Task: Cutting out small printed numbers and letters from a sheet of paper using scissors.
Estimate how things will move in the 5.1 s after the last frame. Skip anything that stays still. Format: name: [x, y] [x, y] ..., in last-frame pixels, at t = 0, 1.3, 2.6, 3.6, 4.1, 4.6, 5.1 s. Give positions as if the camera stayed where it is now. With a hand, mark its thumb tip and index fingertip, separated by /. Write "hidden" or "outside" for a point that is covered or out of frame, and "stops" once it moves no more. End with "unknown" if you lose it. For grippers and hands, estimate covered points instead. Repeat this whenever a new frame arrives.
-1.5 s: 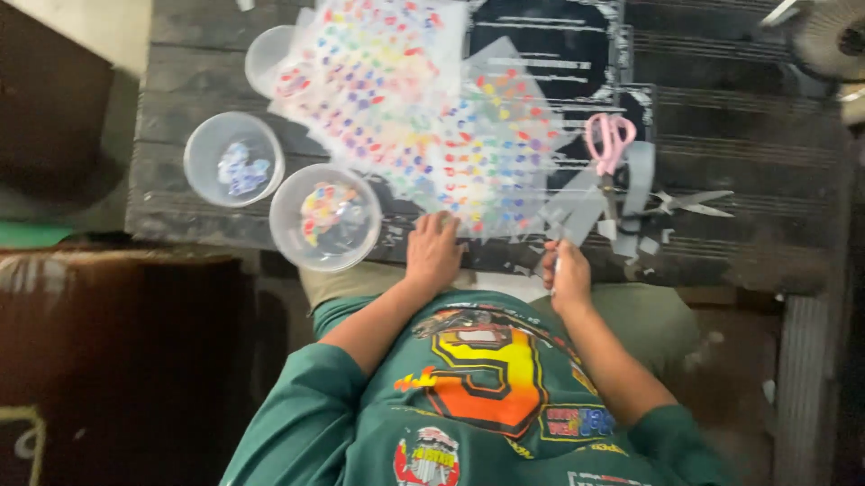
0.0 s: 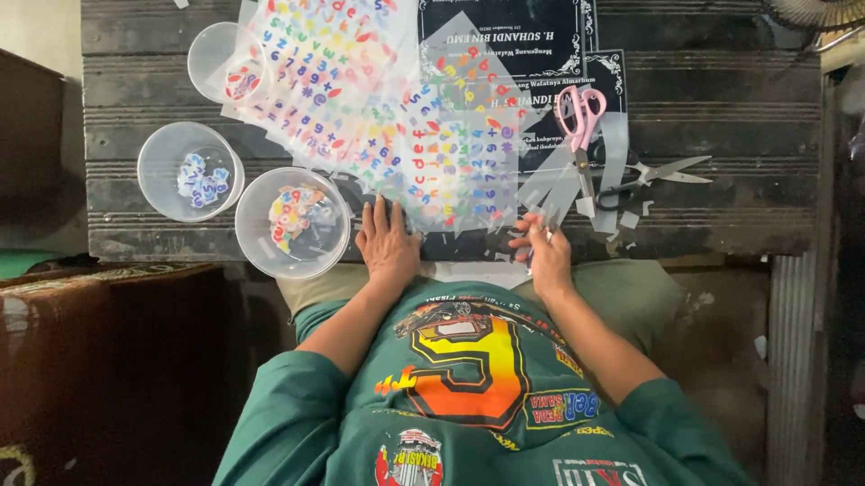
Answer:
small dark-handled scissors: [539, 240] [571, 231] [568, 229] [508, 252] [513, 249] [511, 246] [504, 253]
partly cut sheet of green letters and blue numbers: hidden hidden hidden [464, 215] [457, 205] [454, 184] [472, 208]
left hand: [419, 236]/[395, 206] [434, 236]/[428, 206] [413, 197]/[400, 181] [442, 229]/[429, 219] [461, 218]/[453, 206] [456, 196]/[447, 182] [480, 210]/[471, 193]
right hand: [535, 223]/[526, 218] [566, 222]/[562, 218] [557, 223]/[555, 219] [494, 247]/[484, 235] [508, 240]/[495, 260] [517, 241]/[497, 242] [508, 241]/[489, 256]

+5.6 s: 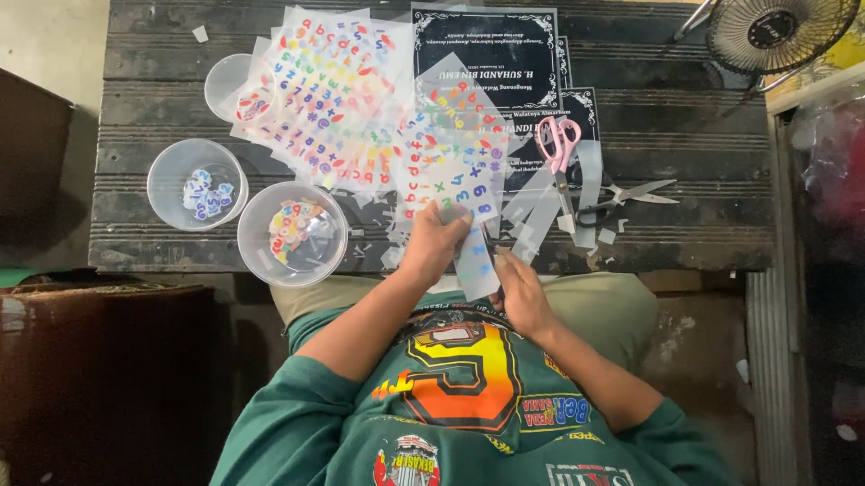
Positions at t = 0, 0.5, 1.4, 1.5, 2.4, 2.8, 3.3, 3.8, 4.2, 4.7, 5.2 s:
partly cut sheet of green letters and blue numbers: [466, 220] [476, 235] [482, 236] [482, 232] [486, 236] stops
left hand: [479, 217]/[474, 207] [483, 237]/[475, 224] [488, 235]/[487, 236] [485, 234]/[484, 235] [488, 233]/[486, 225] [489, 235]/[487, 228] [494, 237]/[492, 233] [497, 238]/[496, 237] stops

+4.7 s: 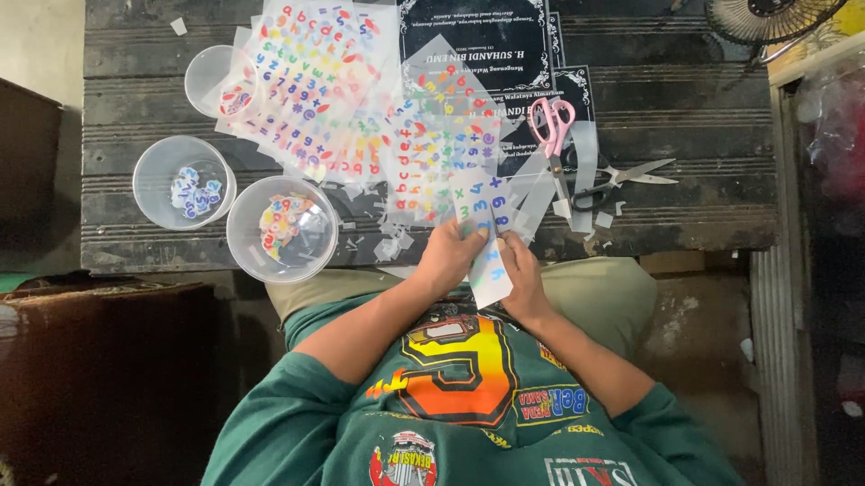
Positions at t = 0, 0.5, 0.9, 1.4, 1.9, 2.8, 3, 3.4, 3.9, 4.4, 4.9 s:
small dark-handled scissors: [495, 234] [495, 234] [495, 234] [509, 243] [522, 233] [497, 253] [484, 247] [486, 243] [483, 241] stops
partly cut sheet of green letters and blue numbers: [482, 225] [482, 226] [484, 227] [462, 210] [485, 222] [457, 175] [461, 179] [469, 186] [468, 188] [474, 192] [479, 195]
left hand: [491, 230]/[485, 224] [494, 232]/[484, 223] [492, 232]/[481, 221] [471, 222]/[469, 211] [447, 226]/[449, 205] [449, 192]/[448, 194] [453, 198]/[452, 200] [467, 211]/[466, 210] [464, 218]/[462, 212] [468, 220]/[467, 216] [475, 221]/[472, 220]
right hand: [500, 243]/[488, 258] [502, 239]/[489, 255] [500, 243]/[488, 260] [486, 246]/[487, 237] [503, 232]/[506, 229] [506, 245]/[481, 248] [493, 246]/[474, 248] [494, 239]/[475, 241] [493, 240]/[474, 249] [495, 235]/[477, 260] [495, 235]/[481, 259]

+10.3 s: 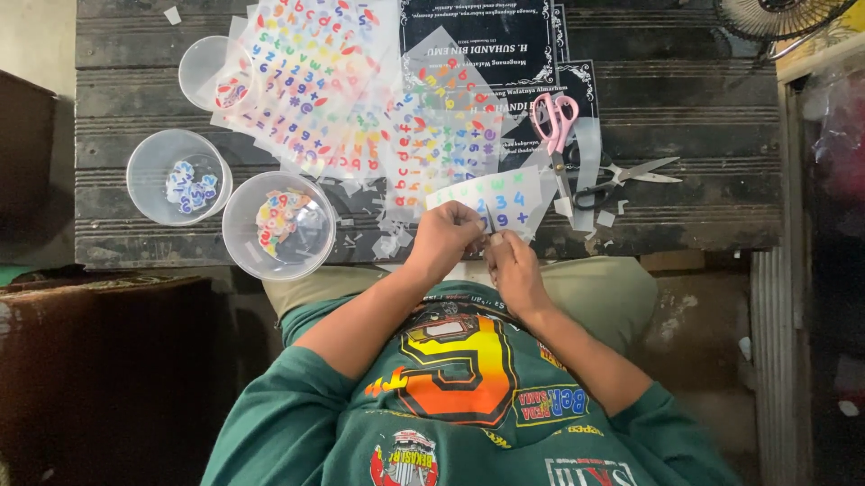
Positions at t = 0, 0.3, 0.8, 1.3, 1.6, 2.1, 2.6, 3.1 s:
small dark-handled scissors: [491, 231] [490, 231] [491, 230] [492, 230] [492, 230] [491, 231] [488, 248] [484, 249]
partly cut sheet of green letters and blue numbers: [487, 204] [487, 205] [487, 207] [488, 207] [493, 206] [496, 204] [472, 188] [459, 195]
left hand: [477, 229]/[478, 227] [476, 231]/[479, 228] [478, 231]/[480, 228] [479, 231]/[480, 228] [482, 235]/[482, 232] [477, 231]/[481, 228] [466, 213]/[469, 215] [464, 212]/[466, 216]
right hand: [498, 232]/[491, 261] [498, 234]/[491, 262] [499, 233]/[491, 261] [501, 232]/[491, 261] [501, 233]/[492, 261] [500, 234]/[490, 262] [494, 242]/[477, 252] [492, 247]/[474, 256]

